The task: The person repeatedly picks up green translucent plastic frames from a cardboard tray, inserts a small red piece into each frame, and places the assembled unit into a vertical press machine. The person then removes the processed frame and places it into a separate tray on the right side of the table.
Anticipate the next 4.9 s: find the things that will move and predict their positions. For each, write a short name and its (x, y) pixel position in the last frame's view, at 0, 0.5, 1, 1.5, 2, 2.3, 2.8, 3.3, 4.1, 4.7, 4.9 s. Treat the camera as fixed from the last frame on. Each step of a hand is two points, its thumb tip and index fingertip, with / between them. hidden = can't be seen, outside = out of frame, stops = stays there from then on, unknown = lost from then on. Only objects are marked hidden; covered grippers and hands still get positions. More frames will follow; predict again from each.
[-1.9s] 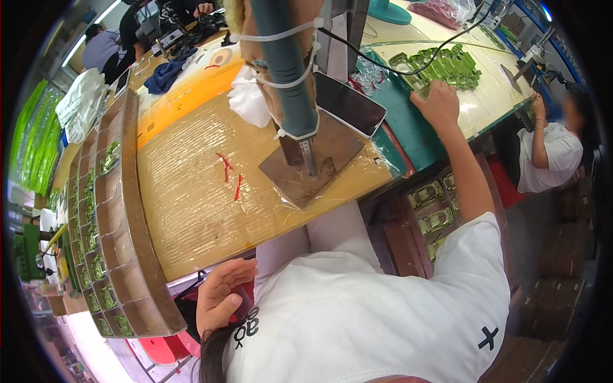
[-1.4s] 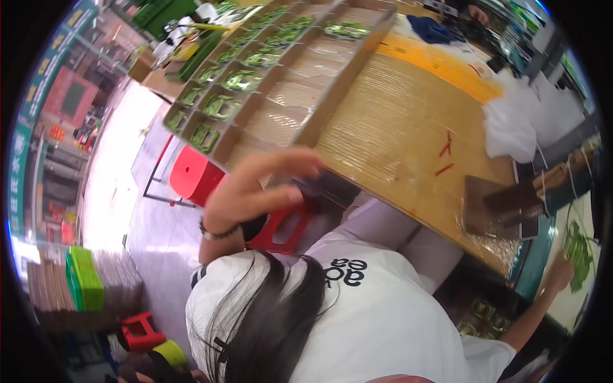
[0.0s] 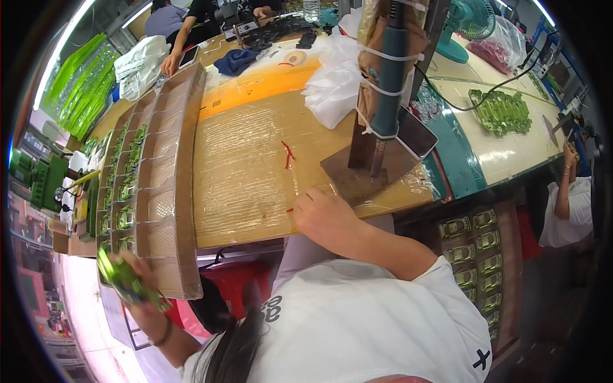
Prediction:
green toy car shell: (129, 280) (278, 245) (327, 237) (332, 247) (331, 242) (334, 239) (336, 246) (325, 255) (354, 250) (380, 213) (387, 215)
small red plastic strip: (290, 210) (299, 210) (342, 214) (342, 224) (342, 233) (341, 240) hidden hidden hidden hidden hidden
left hand: (147, 298)/(121, 254) (269, 270)/(289, 225) (326, 272)/(332, 220) (333, 278)/(334, 226) (338, 273)/(330, 220) (338, 271)/(329, 219) (338, 277)/(332, 225) (296, 235)/(336, 210) (331, 215)/(356, 217) (347, 187)/(365, 185) (352, 199)/(361, 182)
right hand: (308, 220)/(307, 215) (320, 216)/(313, 205) (360, 216)/(350, 202) (359, 242)/(345, 223) (348, 243)/(349, 220) (354, 249)/(351, 226) (350, 258)/(350, 236) (351, 279)/(358, 216) (383, 238)/(370, 202) (405, 249)/(393, 171) (410, 254)/(397, 167)

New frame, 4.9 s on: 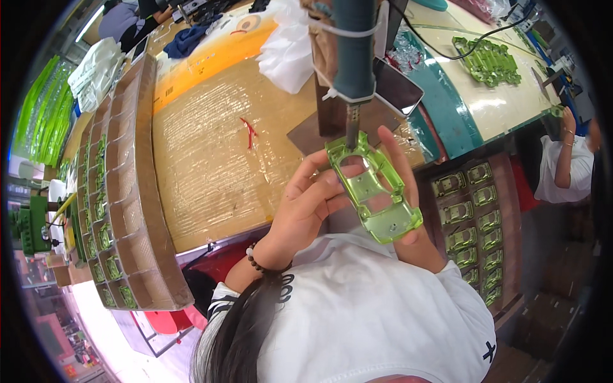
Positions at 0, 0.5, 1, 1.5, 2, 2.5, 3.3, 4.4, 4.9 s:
green toy car shell: (374, 188) (367, 195) (363, 198) (366, 196) (372, 188) (383, 190) (380, 192) (449, 129) (471, 69)
left hand: (330, 174)/(338, 151) (330, 192)/(329, 157) (331, 195)/(329, 157) (334, 196)/(332, 157) (347, 193)/(343, 146) (353, 194)/(351, 144) (354, 193)/(350, 143) (256, 204)/(253, 163) (222, 253)/(213, 215)
right hand: (406, 242)/(379, 129) (412, 250)/(372, 135) (418, 251)/(373, 137) (390, 208)/(377, 138) (415, 244)/(389, 133) unknown

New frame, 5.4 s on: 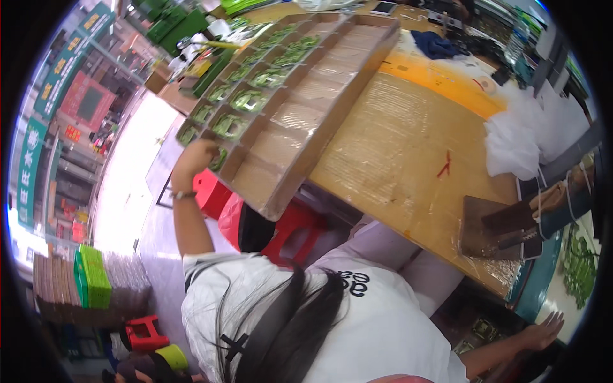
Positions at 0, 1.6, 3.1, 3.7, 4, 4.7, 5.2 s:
green toy car shell: (216, 158) (396, 227) (384, 254) (394, 253) (386, 265) (462, 267) (481, 276)
small red plastic strip: (448, 162) (442, 210) (429, 232) hidden hidden hidden hidden
left hand: (210, 152)/(215, 150) (396, 228)/(417, 206) (398, 219)/(411, 273) (405, 213)/(420, 271) (401, 223)/(415, 280) (461, 225)/(485, 257) (473, 232)/(488, 259)
right hand: (554, 326)/(561, 319) (448, 213)/(449, 202) (407, 277)/(428, 259) (417, 278)/(431, 262) (410, 300)/(427, 274) (480, 290)/(476, 247) (486, 298)/(487, 253)

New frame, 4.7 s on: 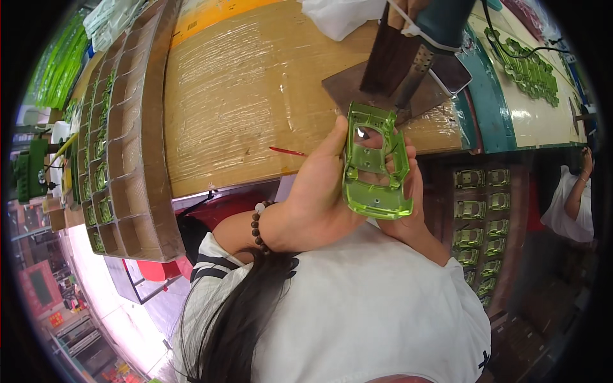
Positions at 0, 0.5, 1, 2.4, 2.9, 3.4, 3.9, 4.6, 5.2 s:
green toy car shell: (375, 161) (408, 154) (408, 157) (434, 158) (438, 159) (438, 156) (441, 162) (445, 158) (447, 158)
left hand: (337, 118)/(394, 131) (356, 115)/(400, 130) (357, 117)/(396, 130) (381, 130)/(415, 139) (389, 150)/(410, 147) (368, 150)/(375, 120) (376, 154)/(382, 117) stops
right hand: (415, 176)/(380, 125) (430, 181)/(398, 122) (454, 190)/(403, 110) (445, 150)/(407, 110) (452, 144)/(410, 107) (489, 220)/(420, 104) (484, 231)/(431, 104) (487, 226)/(435, 102) (476, 172)/(444, 102)

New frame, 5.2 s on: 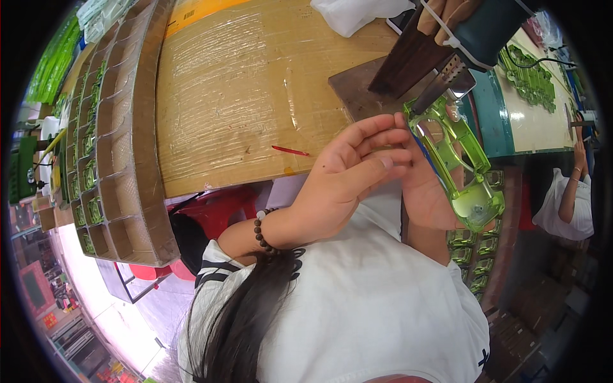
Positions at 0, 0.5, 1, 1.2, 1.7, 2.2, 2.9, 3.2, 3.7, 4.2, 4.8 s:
green toy car shell: (453, 163) (485, 158) (498, 63) (499, 57) hidden hidden hidden hidden hidden hidden hidden
green toy car shell: (94, 211) (94, 211) (94, 211) (94, 211) (94, 211) (103, 204) (165, 261) (276, 195) (285, 220) stops
small red plastic strip: (290, 150) (290, 150) (290, 150) (290, 150) (290, 150) (290, 150) (328, 167) (352, 178) (350, 196) (328, 206) (323, 194)
left hand: (389, 158)/(393, 119) (345, 151)/(359, 114) (263, 155)/(277, 118) (251, 155)/(263, 122) (218, 201)/(224, 166) (101, 224)/(100, 209) (218, 291)/(149, 233) (241, 179)/(305, 164) (260, 176)/(336, 225) (264, 178)/(333, 223) (272, 180)/(335, 233)
right hand: (481, 178)/(451, 106) (516, 192)/(491, 128) (515, 83)/(512, 81) (495, 74)/(502, 74) (511, 81)/(514, 83) (348, 171)/(346, 161) (307, 154)/(295, 142) (336, 161)/(327, 156) (338, 178)/(323, 178) (348, 235)/(324, 190) (345, 251)/(330, 197)

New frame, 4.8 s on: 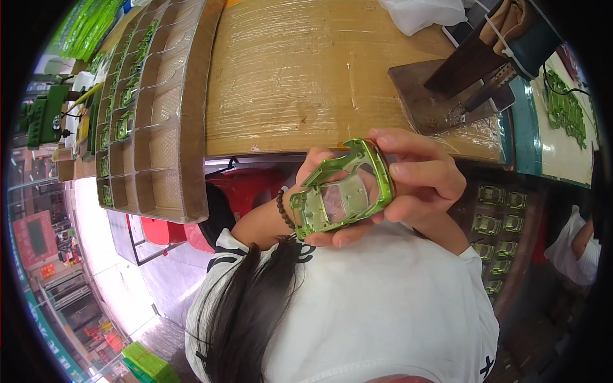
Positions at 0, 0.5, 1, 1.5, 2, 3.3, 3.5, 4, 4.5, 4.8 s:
green toy car shell: (342, 190) (342, 185) (349, 179) (365, 177) (379, 145) (391, 167) (387, 166) (385, 175) (429, 163) (459, 155)
small red plastic strip: (386, 165) (382, 153) (404, 153) (425, 154) (444, 154) (431, 165) (424, 159) hidden hidden hidden
left hand: (327, 151)/(383, 210) (325, 147)/(380, 196) (329, 142)/(387, 176) (341, 131)/(399, 174) (369, 183)/(372, 118) (380, 199)/(390, 136) (377, 198)/(386, 134) (371, 174)/(400, 129) (400, 115)/(448, 139) (415, 108)/(450, 125)
right hand: (395, 225)/(391, 169) (393, 203)/(391, 166) (387, 208)/(400, 153) (420, 188)/(423, 143) (429, 198)/(456, 142) (409, 195)/(431, 152) (404, 192)/(424, 154) (382, 211)/(425, 130) (433, 229)/(452, 127) (486, 208)/(461, 124)

